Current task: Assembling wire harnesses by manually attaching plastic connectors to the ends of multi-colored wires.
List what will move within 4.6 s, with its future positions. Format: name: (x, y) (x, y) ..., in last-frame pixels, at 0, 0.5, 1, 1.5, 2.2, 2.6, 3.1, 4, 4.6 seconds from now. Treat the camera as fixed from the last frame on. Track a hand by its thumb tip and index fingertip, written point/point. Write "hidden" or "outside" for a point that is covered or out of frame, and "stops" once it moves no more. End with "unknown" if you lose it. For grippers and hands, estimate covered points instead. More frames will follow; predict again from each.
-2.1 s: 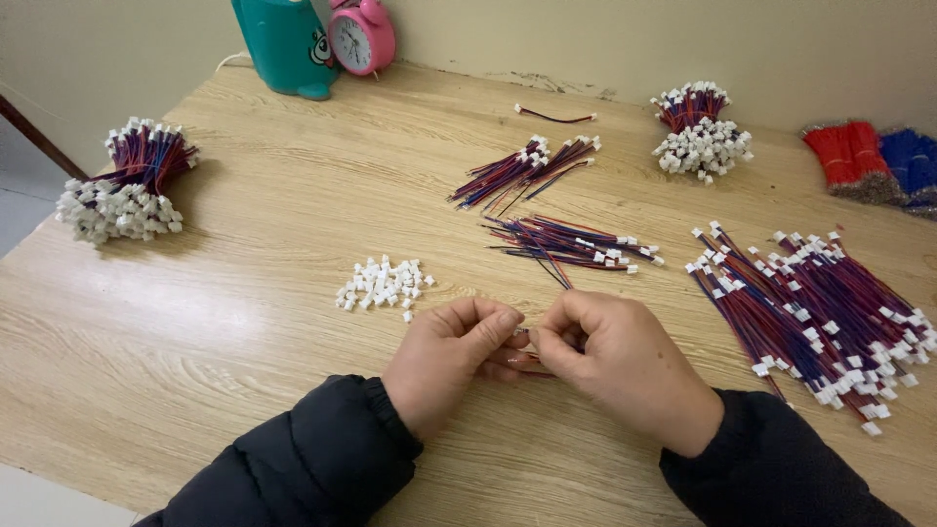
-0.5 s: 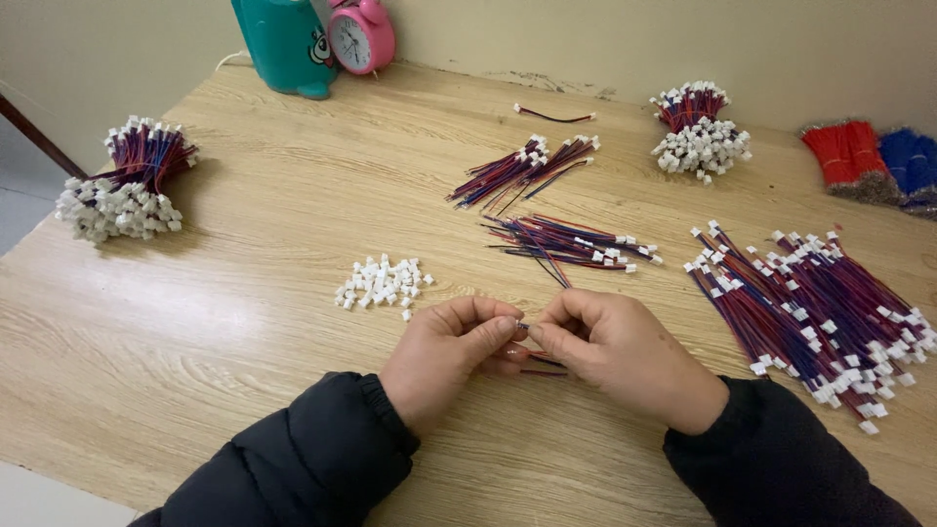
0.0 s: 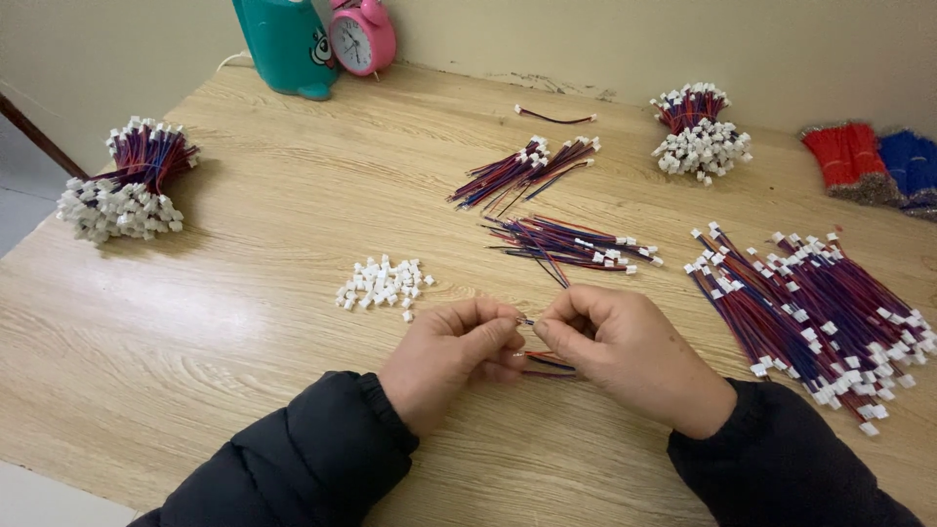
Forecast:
right hand: (542, 327)/(542, 334) (542, 326)/(552, 344) (544, 322)/(552, 344) (542, 327)/(549, 347) (541, 326)/(551, 348) (541, 333)/(546, 352) (541, 333)/(547, 354) (525, 337)/(533, 344) (544, 328)/(547, 336)

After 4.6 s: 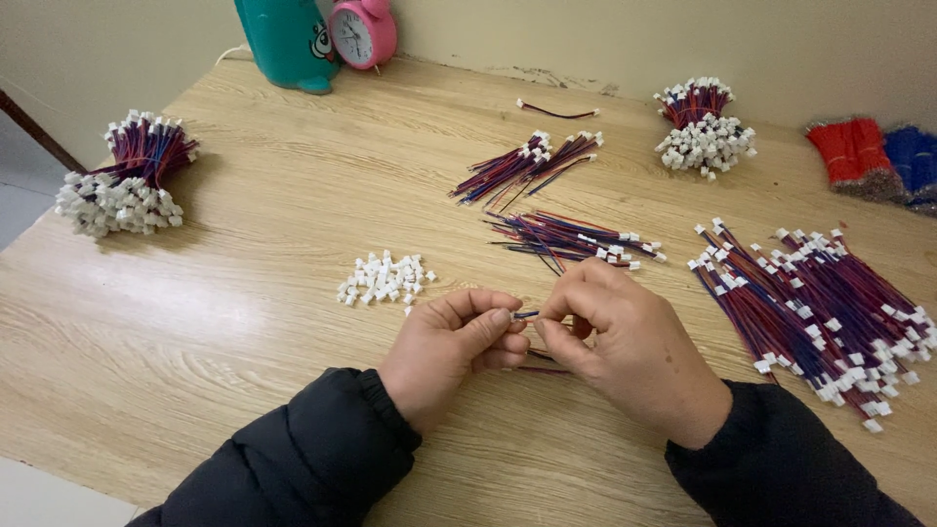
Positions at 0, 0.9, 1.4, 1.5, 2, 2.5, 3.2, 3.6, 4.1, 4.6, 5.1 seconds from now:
red and blue wire harness: (550, 318) (555, 322) (556, 322) (566, 322) (566, 373) stops
white plastic connector: (511, 316) (515, 319) (514, 317) (513, 317) (520, 372) stops
red and blue wire harness: (553, 263) (553, 263) (553, 263) (553, 263) (564, 278) (563, 305) (557, 293) (525, 327) (539, 315) (535, 315) (543, 315)
left hand: (508, 316)/(511, 307) (510, 318)/(517, 312) (509, 314)/(513, 311) (508, 317)/(515, 313) (514, 334)/(526, 324) (539, 328)/(535, 275) (490, 305)/(492, 320) (513, 330)/(511, 341) (510, 314)/(513, 325) (504, 314)/(506, 319) (405, 246)/(402, 221)
right hand: (547, 324)/(551, 332) (538, 325)/(538, 326) (531, 329)/(535, 328) (562, 297)/(563, 295) (578, 294)/(590, 295) (567, 317)/(580, 321) (618, 287)/(617, 282) (532, 336)/(532, 328) (544, 319)/(551, 337) (542, 321)/(526, 315) (544, 316)/(546, 329)

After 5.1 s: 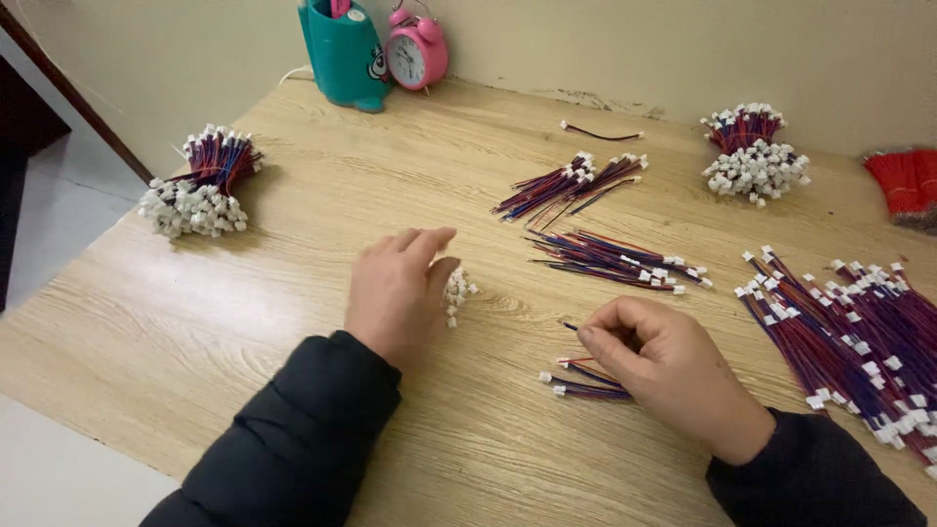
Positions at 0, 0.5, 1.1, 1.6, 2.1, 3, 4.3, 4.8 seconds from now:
white plastic connector: hidden hidden hidden hidden (533, 320) (550, 330) (557, 340) (550, 334)
left hand: (454, 259)/(451, 235) (481, 295)/(484, 272) (505, 304)/(501, 302) (523, 352)/(516, 340) (535, 327)/(539, 316) (545, 328)/(545, 324) (556, 335)/(550, 345) (541, 323)/(548, 325)

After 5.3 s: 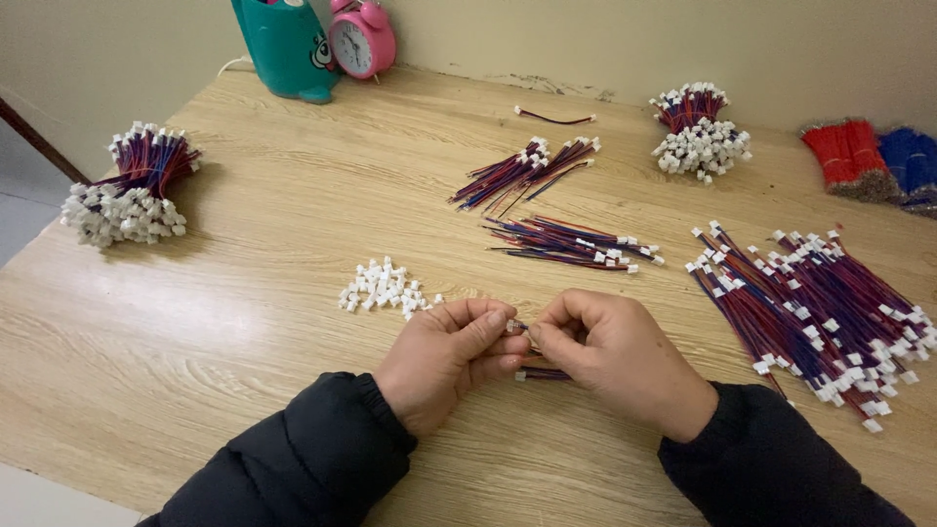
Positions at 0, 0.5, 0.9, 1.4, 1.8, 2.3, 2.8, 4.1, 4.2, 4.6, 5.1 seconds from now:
red and blue wire harness: (550, 331) (551, 335) (552, 334) (551, 334) (551, 336) (542, 330) (539, 325) (539, 325) (539, 326) (550, 305) (566, 365)
white plastic connector: (512, 326) (514, 326) (513, 325) (513, 325) (516, 328) (515, 326) (500, 318) (508, 322) (509, 323) (500, 314) (527, 349)
left hand: (501, 317)/(508, 313) (504, 322)/(509, 315) (502, 319)/(508, 313) (504, 320)/(508, 314) (507, 324)/(511, 317) (510, 323)/(515, 320) (494, 315)/(495, 299) (502, 319)/(505, 300) (503, 320)/(504, 302) (493, 312)/(492, 294) (520, 341)/(526, 337)
right hand: (537, 331)/(543, 349) (537, 337)/(543, 351) (541, 336)/(547, 350) (540, 335)/(545, 352) (538, 339)/(544, 353) (529, 331)/(531, 346) (521, 346)/(512, 344) (528, 328)/(540, 334) (527, 327)/(540, 335) (541, 319)/(545, 297) (621, 281)/(623, 276)

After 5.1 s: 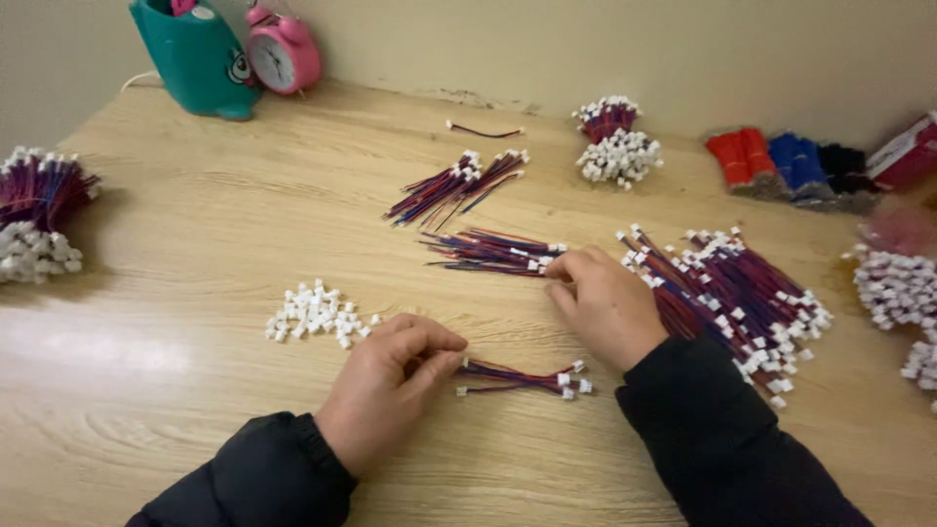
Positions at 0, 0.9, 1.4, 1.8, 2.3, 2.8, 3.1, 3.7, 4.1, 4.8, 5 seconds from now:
red and blue wire harness: (501, 265) (510, 270) (454, 349) (494, 301) (464, 342) (468, 333) (468, 331) (463, 337) (480, 329) (480, 339) (479, 341)
left hand: (456, 355)/(463, 350) (438, 337)/(444, 303) (480, 348)/(490, 340) (430, 320)/(433, 340) (455, 346)/(454, 354) (449, 338)/(450, 341) (444, 331)/(445, 343) (438, 336)/(441, 345) (336, 285)/(333, 288) (402, 329)/(397, 327) (404, 336)/(410, 331)
right hand: (553, 286)/(555, 281) (563, 268)/(572, 267) (488, 345)/(498, 342) (552, 284)/(557, 281) (466, 344)/(464, 352) (473, 335)/(478, 350) (472, 333)/(477, 346) (471, 337)/(471, 349) (481, 333)/(481, 346) (473, 342)/(476, 353) (474, 343)/(480, 357)

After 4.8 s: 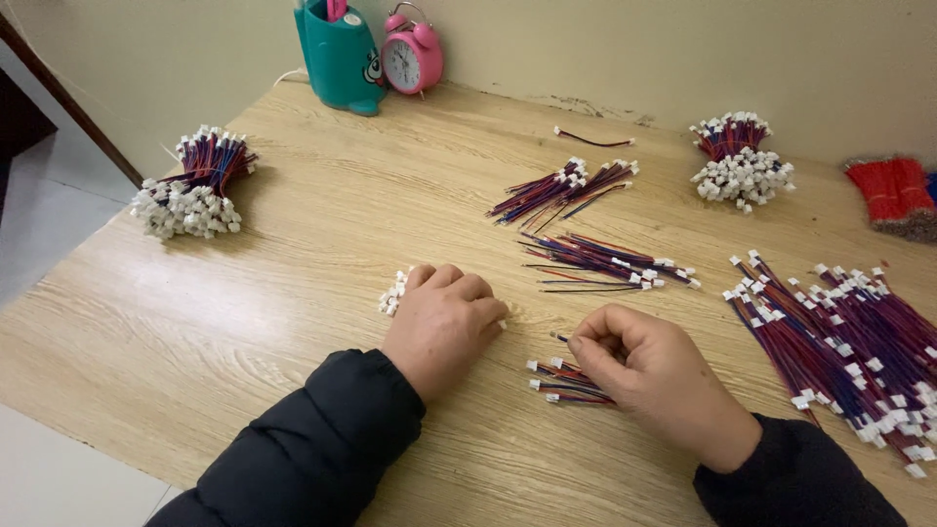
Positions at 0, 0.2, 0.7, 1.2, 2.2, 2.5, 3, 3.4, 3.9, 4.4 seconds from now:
white plastic connector: (502, 324) (509, 312) (535, 319) (553, 337) (550, 336) (545, 337) (541, 331) (544, 336) (548, 342) (553, 346)
left hand: (502, 322)/(497, 320) (504, 329)/(509, 326) (526, 324)/(537, 324) (551, 344)/(548, 351) (542, 334)/(550, 337) (539, 337)/(546, 324) (535, 332)/(549, 326) (536, 335)/(555, 319) (538, 342)/(543, 330) (543, 346)/(549, 335)

